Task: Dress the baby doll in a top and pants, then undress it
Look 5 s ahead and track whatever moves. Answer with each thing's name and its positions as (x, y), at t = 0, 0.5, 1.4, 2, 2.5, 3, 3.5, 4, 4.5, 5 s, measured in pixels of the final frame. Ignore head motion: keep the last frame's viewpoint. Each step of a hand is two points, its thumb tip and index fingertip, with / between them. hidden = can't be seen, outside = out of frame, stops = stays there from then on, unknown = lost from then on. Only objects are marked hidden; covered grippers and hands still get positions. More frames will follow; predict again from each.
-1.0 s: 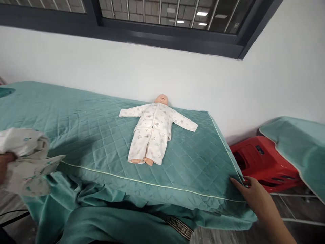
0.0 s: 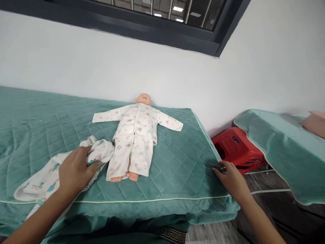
bundle of teal-print baby clothes: (61, 171) (61, 170) (69, 175) (89, 163) (144, 152) (216, 114) (197, 147) (208, 159) stops
left hand: (96, 157)/(92, 149) (98, 158)/(92, 150) (97, 159)/(94, 149) (80, 157)/(81, 147) (119, 137)/(119, 125) (105, 138)/(110, 132) (116, 132)/(120, 130) (139, 102)/(144, 103) stops
right hand: (212, 166)/(215, 164) (197, 180)/(196, 166) (201, 165)/(203, 169) (198, 162)/(201, 164) (114, 168)/(134, 130) (199, 122)/(216, 108) (189, 147)/(199, 136) (146, 108)/(147, 104) (142, 107)/(142, 104) (141, 107)/(139, 104)

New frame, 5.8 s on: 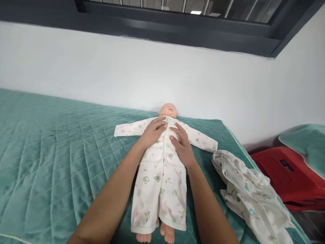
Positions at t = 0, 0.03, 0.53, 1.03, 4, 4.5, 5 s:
left hand: (166, 125)/(169, 127) (167, 125)/(169, 127) (167, 127)/(169, 126) (168, 127)/(169, 126) (168, 125)/(170, 126) (165, 126)/(171, 127) (165, 133)/(169, 136)

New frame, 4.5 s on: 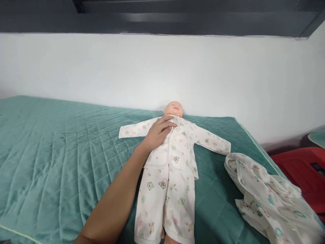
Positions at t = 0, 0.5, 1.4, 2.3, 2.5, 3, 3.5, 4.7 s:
white printed button-up baby top: (172, 146) (173, 147) (169, 147) (168, 150) (166, 152) (160, 150) (159, 148) (152, 136)
left hand: (169, 127)/(177, 127) (170, 134)/(174, 137) (171, 141)/(173, 142) (172, 144)/(177, 141) (172, 145)/(175, 141) (167, 139)/(164, 138) (162, 133)/(160, 135) (144, 124)/(145, 126)

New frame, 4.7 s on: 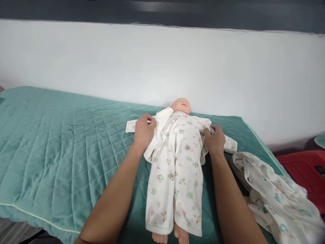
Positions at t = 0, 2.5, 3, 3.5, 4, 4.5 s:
baby doll: (178, 148) (178, 148) (177, 145) (179, 147) (180, 146) (189, 145)
white printed button-up baby top: (159, 132) (152, 135) (150, 137) (151, 137) (152, 138) (157, 138)
left hand: (153, 120)/(153, 121) (148, 120)/(150, 116) (148, 120)/(148, 115) (146, 120)/(148, 116) (145, 119)/(148, 115) (143, 121)/(148, 119)

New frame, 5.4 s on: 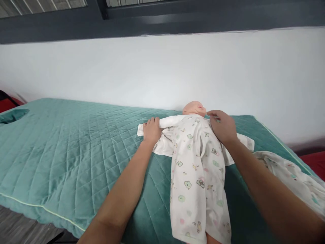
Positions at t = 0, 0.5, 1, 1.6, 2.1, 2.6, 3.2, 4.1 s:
baby doll: (196, 149) (196, 149) (194, 151) (190, 142) (191, 148) (192, 147) (198, 139) (198, 139)
white printed button-up baby top: (165, 141) (236, 139) (241, 148) (245, 149) (245, 148) (252, 150) (253, 154) (253, 154)
white printed baby pants: (199, 180) (199, 180) (199, 180) (199, 180) (199, 180) (199, 180) (199, 180) (191, 177)
left hand: (158, 127)/(159, 121) (206, 122)/(208, 123) (218, 134)/(219, 134) (218, 133)/(217, 131) (212, 127)/(212, 124) (210, 121)/(212, 117) (194, 118)/(192, 115) (191, 121)/(186, 122)
right hand: (212, 116)/(207, 112) (226, 126)/(220, 123) (222, 126)/(218, 130) (225, 128)/(223, 130) (229, 127)/(224, 129) (230, 126)/(228, 124) (216, 123)/(212, 121) (192, 134)/(196, 118)

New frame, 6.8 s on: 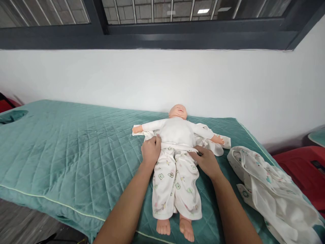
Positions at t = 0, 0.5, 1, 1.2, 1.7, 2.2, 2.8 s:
white printed baby pants: (176, 180) (178, 176) (178, 170) (177, 168) (176, 171) (176, 173) (176, 178)
left hand: (157, 136)/(159, 145) (162, 136)/(161, 142) (166, 139)/(164, 134) (166, 139)/(165, 136) (164, 144)/(163, 148) (162, 161)/(162, 165) (162, 156)/(161, 159)
right hand: (189, 151)/(194, 157) (187, 153)/(188, 147) (186, 150)/(185, 149) (186, 155)/(183, 150) (184, 157)/(182, 147) (184, 155)/(187, 154) (185, 171)/(195, 179)

